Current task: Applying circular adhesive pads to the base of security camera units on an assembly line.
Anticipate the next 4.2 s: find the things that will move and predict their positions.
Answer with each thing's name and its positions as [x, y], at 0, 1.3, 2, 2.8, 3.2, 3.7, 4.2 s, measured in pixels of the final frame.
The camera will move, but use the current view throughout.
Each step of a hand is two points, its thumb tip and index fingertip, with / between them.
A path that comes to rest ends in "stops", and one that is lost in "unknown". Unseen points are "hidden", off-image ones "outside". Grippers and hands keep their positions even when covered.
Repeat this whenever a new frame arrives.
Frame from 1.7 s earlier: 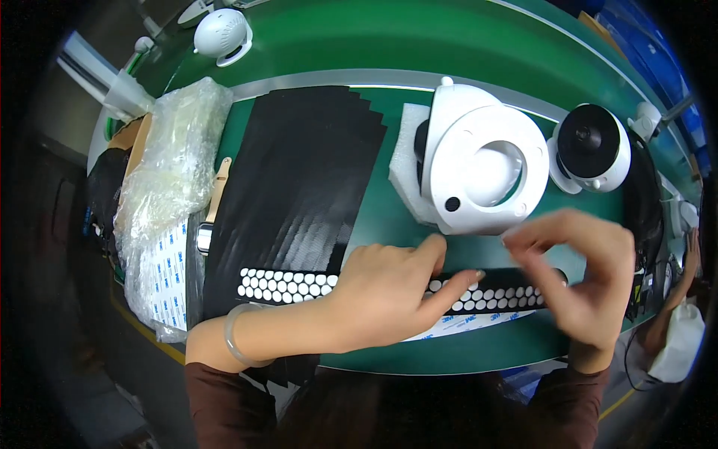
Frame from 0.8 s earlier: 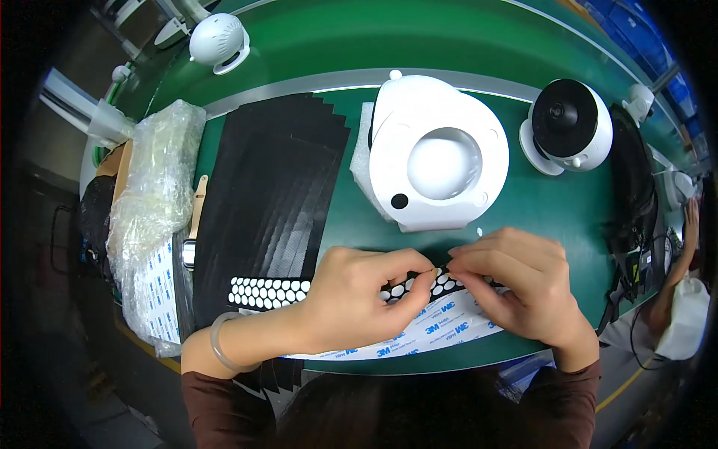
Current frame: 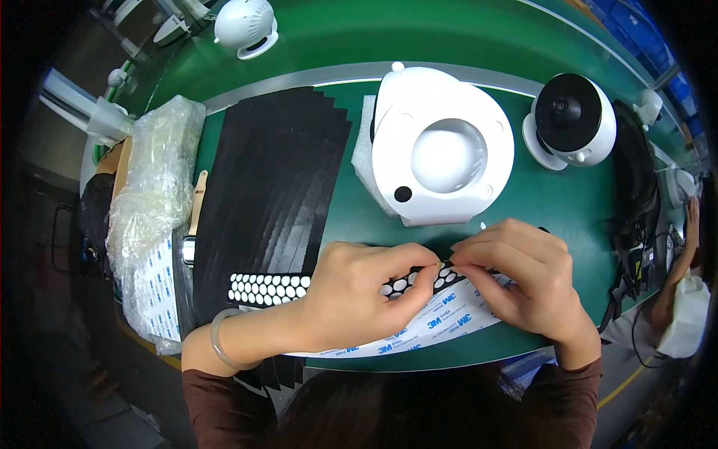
black strip of round adhesive pads: [390, 287] [385, 282] [375, 276] [385, 289] stops
left hand: [428, 271]/[431, 268] [423, 266]/[418, 262] [426, 258]/[398, 218] [426, 280]/[415, 270] [431, 274]/[434, 266] [439, 275]/[441, 268] [433, 281]/[438, 277]
right hand: [468, 270]/[467, 258] [489, 260]/[492, 251] [500, 195]/[501, 186] [528, 202]/[539, 174] [480, 265]/[480, 257] [488, 271]/[486, 254] [486, 272]/[490, 262]

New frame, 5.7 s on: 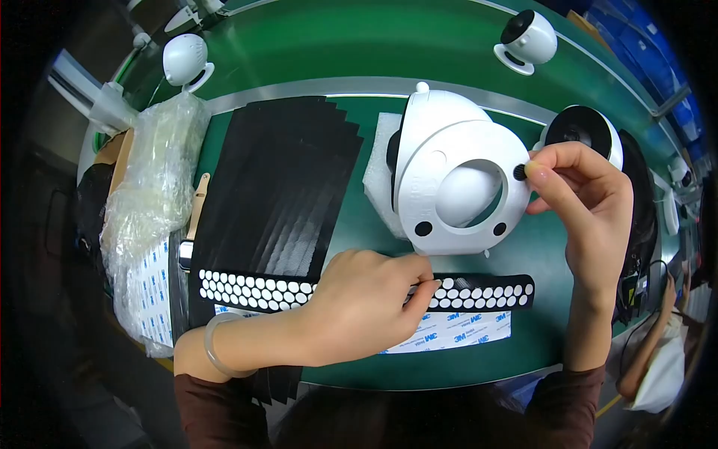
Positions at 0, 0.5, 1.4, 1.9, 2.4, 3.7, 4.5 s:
black strip of round adhesive pads: [365, 295] [365, 294] [374, 300] [381, 307] [376, 307] [356, 289] [354, 287]
left hand: [426, 288]/[417, 284] [428, 289]/[417, 285] [425, 294]/[422, 287] [430, 306]/[447, 294] [429, 300]/[433, 294] [431, 283]/[432, 281] [436, 283]/[434, 284]
right hand: [528, 170]/[527, 162] [531, 169]/[529, 162] [553, 218]/[561, 181] [481, 301]/[483, 291] [479, 312]/[474, 291] [460, 154]/[465, 147] [450, 156]/[467, 141]

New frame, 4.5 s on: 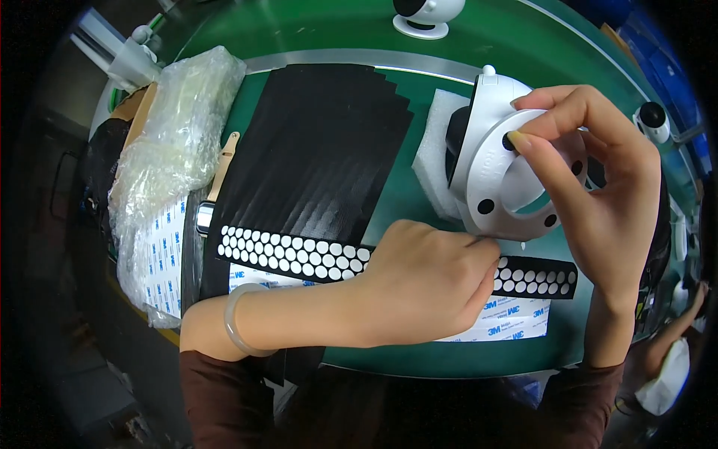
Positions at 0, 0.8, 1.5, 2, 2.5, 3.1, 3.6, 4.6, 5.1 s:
white camera unit with black face: [510, 157] [363, 25] [526, 28] stops
white camera unit with black face: [426, 12] [426, 12] [426, 12] [553, 20] [497, 160] [508, 167] [496, 168] stops
black strip of round adhesive pads: [395, 266] [383, 276] [386, 272] [388, 267] [393, 263] [392, 262] [426, 295] [404, 293] [403, 295]
small black round pad: [550, 220] [372, 60] hidden hidden hidden hidden hidden hidden hidden
small black round pad: [577, 167] [407, 37] hidden hidden hidden hidden hidden hidden hidden
small black round pad: [509, 141] [369, 1] hidden hidden hidden hidden hidden hidden hidden
left hand: [480, 269]/[479, 270] [476, 287]/[470, 290] [468, 282]/[464, 283] [470, 278]/[465, 278] [473, 272]/[473, 268] [476, 271]/[475, 270] [492, 298]/[483, 291] [466, 292]/[466, 289] [466, 296]/[464, 293]
right hand: [525, 141]/[543, 130] [380, 10]/outside [480, 15]/outside [527, 23]/[553, 2] [467, 84]/[479, 100] [499, 180]/[459, 85] [554, 305]/[564, 270] [512, 299]/[517, 285] [510, 305]/[514, 289]

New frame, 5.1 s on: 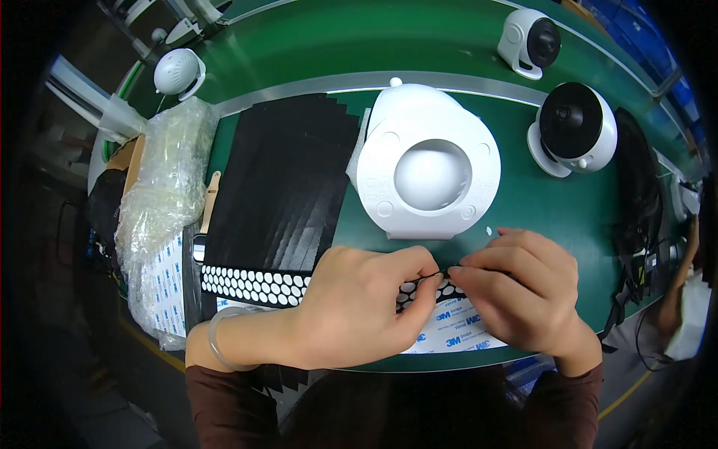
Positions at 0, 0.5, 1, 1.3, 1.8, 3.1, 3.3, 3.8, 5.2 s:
black strip of round adhesive pads: [363, 291] [365, 291] [361, 284] [359, 286] [356, 286] [364, 282] [366, 283] [364, 277] [360, 269]
small black round pad: hidden hidden hidden [492, 236] [481, 215] [472, 193] stops
left hand: [426, 285]/[423, 283] [426, 285]/[422, 282] [427, 278]/[423, 274] [429, 281]/[425, 278] [433, 279]/[428, 280] [430, 271]/[431, 262] [429, 272]/[429, 264] [431, 269]/[425, 265] [423, 257]/[422, 253]
right hand: [473, 289]/[469, 272] [468, 279]/[469, 263] [468, 279]/[470, 268] [502, 240]/[502, 234] [489, 218]/[492, 205] [489, 264]/[489, 247] [470, 271]/[470, 258] [473, 269]/[470, 257] [502, 128]/[499, 127]

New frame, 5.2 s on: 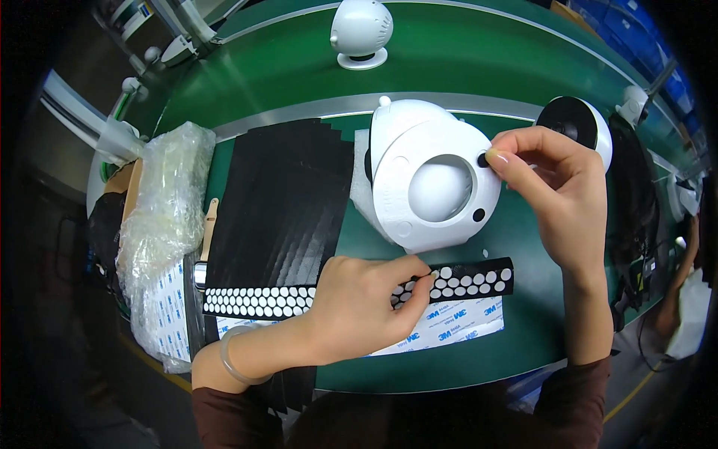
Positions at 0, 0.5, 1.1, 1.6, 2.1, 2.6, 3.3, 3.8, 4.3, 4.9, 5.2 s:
black strip of round adhesive pads: [359, 296] [359, 296] [362, 301] [367, 305] [369, 309] [368, 313] [370, 310] [367, 310] [366, 310] [361, 307] [354, 306]
small black round pad: hidden hidden hidden hidden hidden hidden hidden hidden hidden [494, 171] [422, 151]
left hand: [420, 283]/[419, 278] [424, 283]/[420, 279] [422, 287]/[419, 283] [424, 293]/[428, 282] [432, 297]/[436, 287] [437, 301]/[439, 294] [439, 295]/[438, 292] [439, 293]/[438, 291] [442, 289]/[439, 294] [448, 302]/[446, 297] [449, 300]/[447, 298]
right hand: [495, 155]/[492, 152] [493, 156]/[493, 151] [496, 146]/[507, 110] [491, 274]/[488, 252] [483, 299]/[476, 285] [482, 294]/[482, 286] [479, 300]/[478, 284] [480, 306]/[472, 287] [483, 306]/[474, 286] [501, 194]/[503, 171] [433, 148]/[433, 141]

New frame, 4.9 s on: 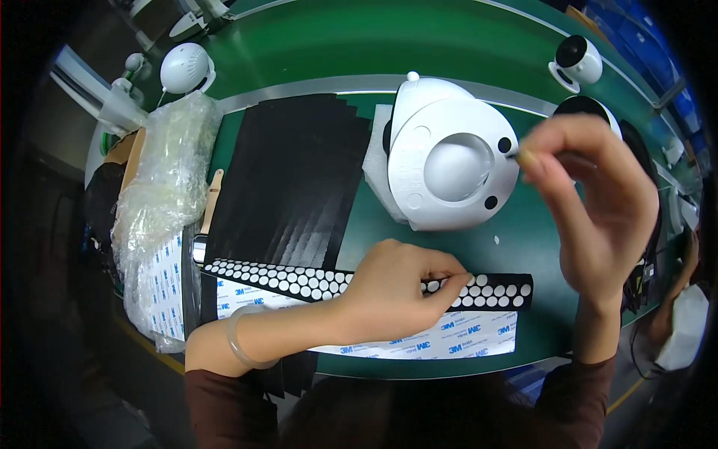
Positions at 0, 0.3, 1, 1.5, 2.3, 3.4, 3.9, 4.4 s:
black strip of round adhesive pads: [368, 287] [361, 286] [359, 286] [363, 286] [357, 290] [384, 286] [376, 284] [373, 286]
small black round pad: [513, 155] [442, 131] [448, 136] [458, 136] [440, 139] [393, 143] stops
left hand: [457, 285]/[455, 280] [458, 283]/[455, 282] [463, 283]/[458, 285] [467, 281]/[460, 283] [462, 287]/[438, 275] [460, 283]/[461, 277] [435, 266]/[433, 267] [453, 275]/[453, 272]
right hand: [526, 172]/[528, 151] [460, 124]/[460, 117] [446, 136]/[453, 130] [452, 135]/[455, 130] [419, 139]/[403, 82] [505, 292]/[500, 270] [475, 279]/[472, 261] [493, 290]/[493, 273]

